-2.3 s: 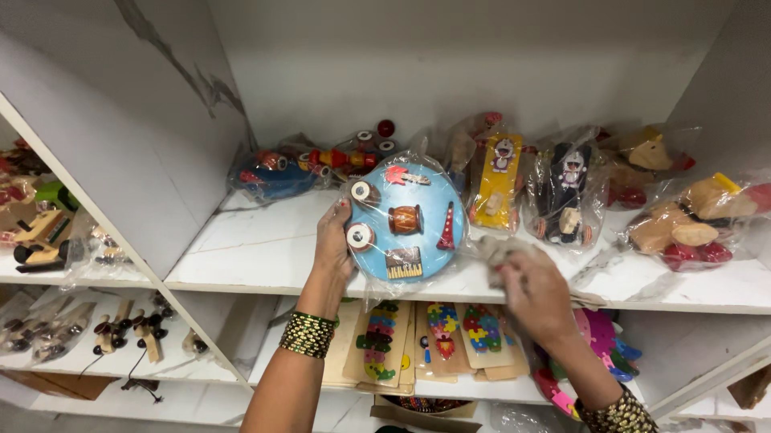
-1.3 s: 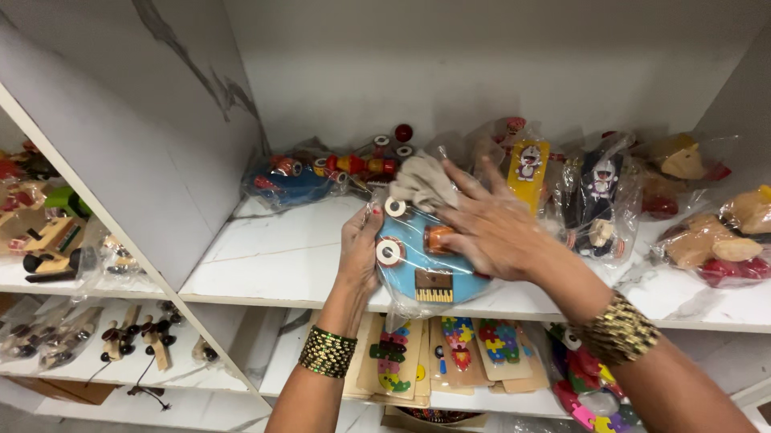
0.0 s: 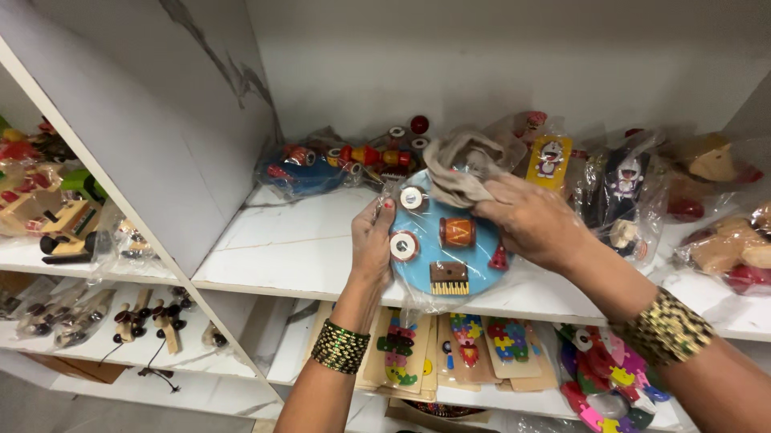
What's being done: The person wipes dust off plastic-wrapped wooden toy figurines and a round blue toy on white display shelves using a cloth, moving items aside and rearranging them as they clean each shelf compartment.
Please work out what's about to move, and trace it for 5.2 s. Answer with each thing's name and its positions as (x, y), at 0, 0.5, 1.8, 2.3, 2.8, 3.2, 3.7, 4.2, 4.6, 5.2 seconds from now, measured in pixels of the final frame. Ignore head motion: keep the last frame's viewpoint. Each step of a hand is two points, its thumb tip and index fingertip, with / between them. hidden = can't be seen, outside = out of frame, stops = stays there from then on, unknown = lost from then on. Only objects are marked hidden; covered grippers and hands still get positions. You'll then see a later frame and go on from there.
round blue toy with miniature instruments in plastic wrap: (451, 237) (446, 242) (421, 196) (450, 213) (442, 220) (405, 199) (405, 199) (407, 201) (415, 204) (406, 194)
beige dusting cloth: (464, 168) (474, 153) (458, 255) (508, 241) (504, 210) (459, 224) (530, 214) (454, 214) (478, 209) (442, 252)
left hand: (391, 198)/(406, 191) (389, 198)/(403, 193) (356, 195)/(370, 182) (364, 214)/(330, 162) (392, 205)/(408, 201) (354, 184)/(372, 177) (357, 187)/(368, 187) (352, 190)/(368, 190) (357, 193)/(381, 201) (348, 205)/(377, 201)
right hand: (498, 222)/(481, 208) (425, 182)/(410, 167) (475, 224)/(467, 206) (505, 217)/(490, 205) (521, 171)/(492, 183) (474, 200)/(459, 205) (554, 204)/(544, 194) (460, 185)/(478, 158) (489, 188)/(474, 195) (427, 243)/(467, 214)

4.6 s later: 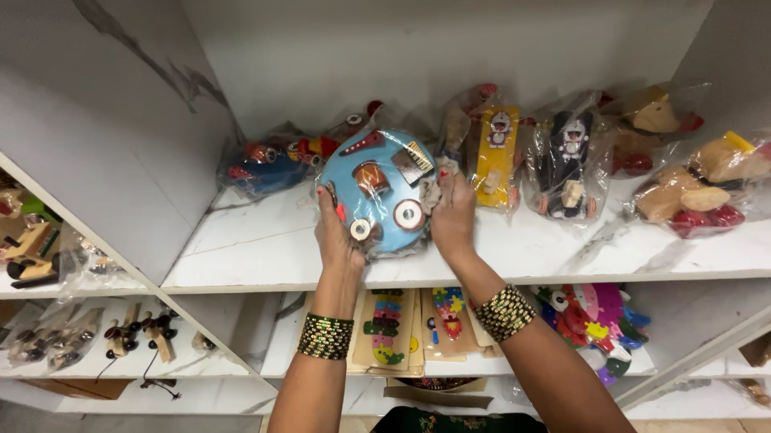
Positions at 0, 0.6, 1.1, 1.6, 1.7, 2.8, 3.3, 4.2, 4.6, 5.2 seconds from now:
round blue toy with miniature instruments in plastic wrap: (378, 189) (368, 179) (381, 182) (402, 198) (398, 200) (411, 215) (408, 200) (416, 211) (398, 195) (399, 193)
beige dusting cloth: (436, 186) (402, 231) (438, 220) (449, 142) (426, 135) (400, 186) (461, 112) (434, 129) (453, 125) (460, 168)
left hand: (318, 184)/(346, 189) (311, 197)/(342, 190) (323, 199)/(348, 192) (350, 188)/(373, 191) (350, 187)/(376, 192) (347, 195)/(381, 217) (337, 199)/(374, 196) (352, 184)/(384, 202) (339, 192)/(360, 186) (330, 203)/(348, 186)
right hand: (443, 164)/(432, 173) (386, 224)/(423, 192) (432, 181)/(426, 161) (435, 155)/(444, 130) (399, 198)/(398, 156) (369, 159)/(372, 154) (486, 100)/(484, 83) (384, 160)/(379, 153) (450, 136)/(448, 146) (451, 189)/(442, 186)

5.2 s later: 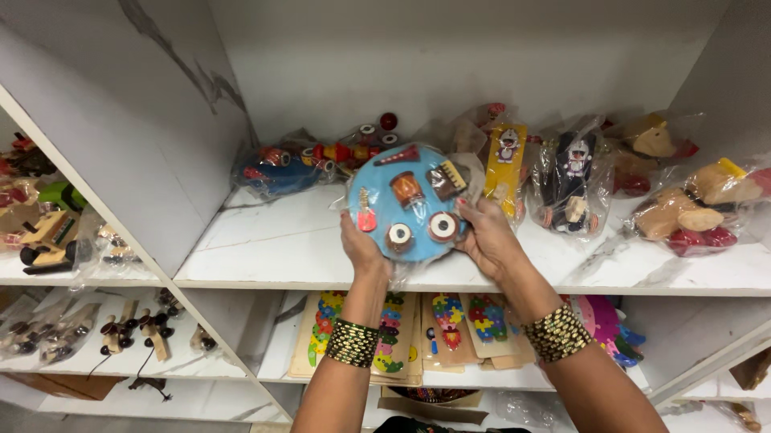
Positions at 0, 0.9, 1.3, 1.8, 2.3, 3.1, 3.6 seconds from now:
round blue toy with miniature instruments in plastic wrap: (407, 202) (346, 182) (289, 159) (259, 179) (254, 227) stops
beige dusting cloth: (467, 180) (405, 229) (204, 255) (294, 237) (332, 212) (405, 221) (410, 226)
left hand: (341, 208)/(358, 192) (303, 195)/(304, 190) (239, 169)/(236, 162) (207, 188)/(206, 182) (208, 229)/(198, 226) (220, 214)/(203, 201) (349, 145)/(344, 107)
right hand: (458, 200)/(449, 198) (425, 250)/(408, 230) (260, 288)/(271, 285) (246, 237)/(261, 230) (343, 252)/(338, 221) (424, 256)/(418, 222) (428, 255)/(419, 233)

